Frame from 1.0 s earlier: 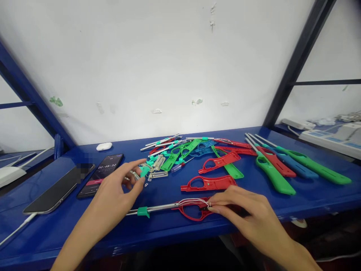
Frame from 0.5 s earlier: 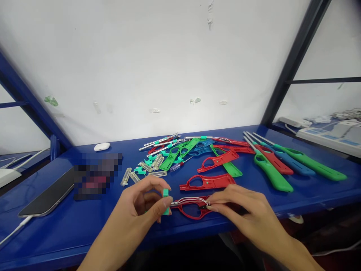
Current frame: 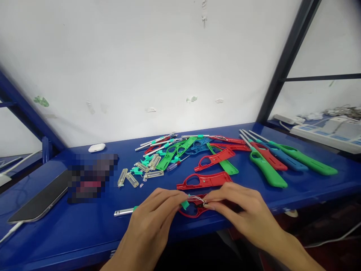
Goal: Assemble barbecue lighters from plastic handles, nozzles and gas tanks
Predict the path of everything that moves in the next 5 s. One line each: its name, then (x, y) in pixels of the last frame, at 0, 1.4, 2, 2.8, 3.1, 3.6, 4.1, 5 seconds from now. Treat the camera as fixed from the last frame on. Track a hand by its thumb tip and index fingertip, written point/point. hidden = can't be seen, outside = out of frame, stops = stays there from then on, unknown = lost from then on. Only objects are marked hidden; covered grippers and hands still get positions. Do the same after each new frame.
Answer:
teal plastic trigger: (185, 204) (197, 207) (198, 207) (199, 207) (199, 208) stops
red handle half shell: (201, 205) (203, 209) (204, 209) (206, 210) stops
metal nozzle with teal collar: (134, 210) (134, 210) (134, 210) (134, 210) (134, 210) (134, 210) (134, 210) (141, 216)
left hand: (177, 203)/(192, 199) (183, 203)/(202, 202) (181, 199)/(202, 201) (182, 204)/(201, 201) (184, 203)/(201, 205) (188, 205)/(201, 207) (182, 205)/(199, 207) (183, 209)/(201, 206)
right hand: (208, 204)/(206, 205) (210, 202)/(206, 204) (209, 203)/(204, 197) (210, 202)/(207, 201) (209, 202)/(209, 204) (216, 197)/(220, 214) (211, 201)/(220, 214) (206, 208)/(216, 207)

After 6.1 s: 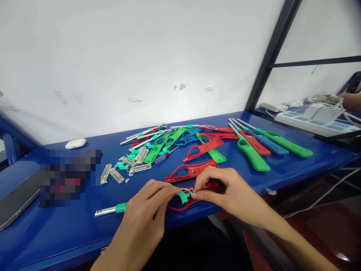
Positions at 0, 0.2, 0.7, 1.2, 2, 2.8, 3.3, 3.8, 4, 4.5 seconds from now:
left hand: (168, 193)/(184, 194) (166, 194)/(185, 194) (178, 204)/(188, 194) (178, 203)/(187, 195) (177, 203)/(185, 192) (177, 204)/(187, 202) (176, 205)/(187, 201) (173, 205)/(186, 199) (173, 206)/(185, 199) (174, 211)/(183, 201)
right hand: (192, 195)/(196, 194) (191, 196)/(196, 196) (192, 196)/(196, 196) (194, 189)/(188, 188) (190, 182)/(186, 185) (191, 181)/(188, 183) (201, 198)/(198, 200) (201, 198)/(196, 200) (200, 197)/(193, 199) (197, 210)/(195, 200)

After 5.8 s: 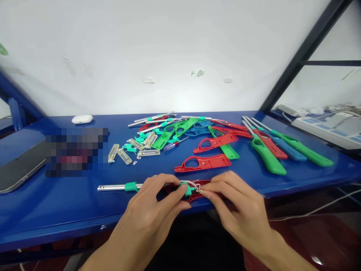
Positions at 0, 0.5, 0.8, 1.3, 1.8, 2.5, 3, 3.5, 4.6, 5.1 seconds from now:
metal nozzle with teal collar: (135, 187) (134, 188) (134, 188) (134, 188) (134, 189) (134, 189) (135, 189) (136, 189) (134, 190) (123, 191)
left hand: (184, 198)/(188, 189) (184, 198)/(188, 188) (183, 197)/(187, 188) (184, 198)/(189, 188) (183, 199)/(190, 188) (183, 199)/(190, 189) (180, 200)/(189, 191) (170, 205)/(194, 195) (169, 199)/(191, 191) (175, 196)/(183, 173)
right hand: (207, 188)/(203, 193) (206, 189)/(202, 193) (202, 190)/(201, 192) (202, 190)/(200, 194) (203, 189)/(199, 191) (203, 188)/(198, 188) (202, 188)/(198, 187) (202, 189)/(198, 189) (203, 196)/(200, 188) (202, 195)/(198, 180)

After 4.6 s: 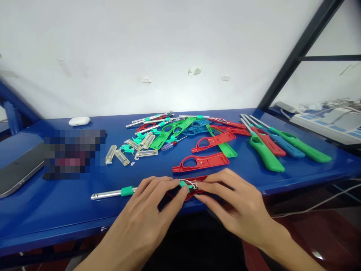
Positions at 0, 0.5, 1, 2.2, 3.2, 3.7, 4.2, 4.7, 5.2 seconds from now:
metal nozzle with teal collar: (131, 191) (120, 193) (131, 189) (111, 195) (114, 195) (114, 194) (112, 195) (102, 198) (126, 192)
left hand: (167, 200)/(189, 190) (173, 196)/(180, 173) (153, 189)/(162, 186) (162, 184)/(174, 184) (163, 186)/(175, 182) (161, 186)/(175, 183) (161, 187)/(173, 186) (157, 184)/(167, 175) (119, 159)/(127, 158)
right hand: (201, 196)/(197, 188) (200, 195)/(196, 180) (201, 194)/(197, 179) (199, 194)/(189, 182) (199, 193)/(189, 183) (199, 193)/(188, 182) (200, 193)/(189, 184) (201, 192)/(190, 176) (212, 186)/(204, 181)

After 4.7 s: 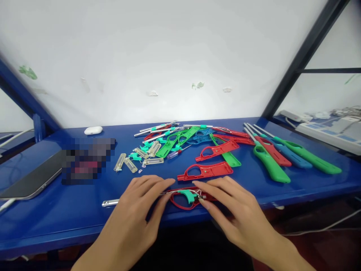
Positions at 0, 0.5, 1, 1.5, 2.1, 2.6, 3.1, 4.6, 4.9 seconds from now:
metal nozzle with teal collar: (117, 202) (137, 199) stops
clear gas tank: (130, 165) (129, 166) (154, 153) (189, 149) (189, 156) (189, 157) (187, 162) (193, 156) (196, 153)
tiny white plastic cap: (140, 171) (140, 171) hidden hidden (142, 166) (151, 150) (167, 154) (176, 151) (175, 151)
left hand: (164, 191)/(173, 183) (129, 167)/(135, 165) (154, 157)/(163, 153) (149, 150)/(156, 131) (140, 171)/(140, 174) (153, 152)/(146, 166) (170, 148)/(165, 160) (183, 148)/(177, 150) (181, 144)/(168, 147)
right hand: (206, 201)/(195, 184) (217, 195)/(208, 189) (212, 194)/(203, 183) (200, 153)/(192, 153) (199, 160)/(194, 163) (199, 161)/(194, 163) (199, 170)/(192, 159) (204, 164)/(196, 148) (207, 160)/(197, 153)

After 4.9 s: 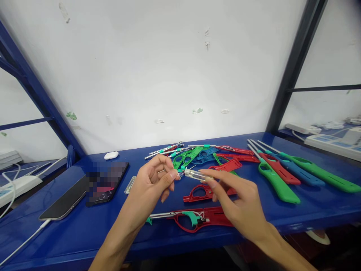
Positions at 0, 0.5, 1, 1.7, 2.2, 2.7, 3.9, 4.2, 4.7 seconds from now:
clear gas tank: (196, 175) (196, 177) (195, 181) (190, 186) (196, 182) (217, 198) (215, 198) (215, 201) (212, 204)
tiny white plastic cap: (179, 174) (179, 174) (182, 178) (183, 186) (187, 178) (208, 192) (208, 194) (208, 197) (205, 203)
left hand: (183, 169)/(173, 171) (182, 168)/(169, 172) (186, 171)/(170, 178) (187, 178)/(170, 186) (183, 171)/(175, 176) (198, 201)/(207, 213) (194, 201)/(201, 204) (196, 198)/(197, 204) (198, 206)/(207, 205)
right hand: (208, 181)/(198, 175) (208, 182)/(199, 175) (202, 186)/(193, 179) (217, 188)/(190, 180) (208, 188)/(194, 178) (219, 198)/(213, 202) (217, 196)/(216, 210) (217, 199)/(213, 207) (217, 201)/(211, 209)

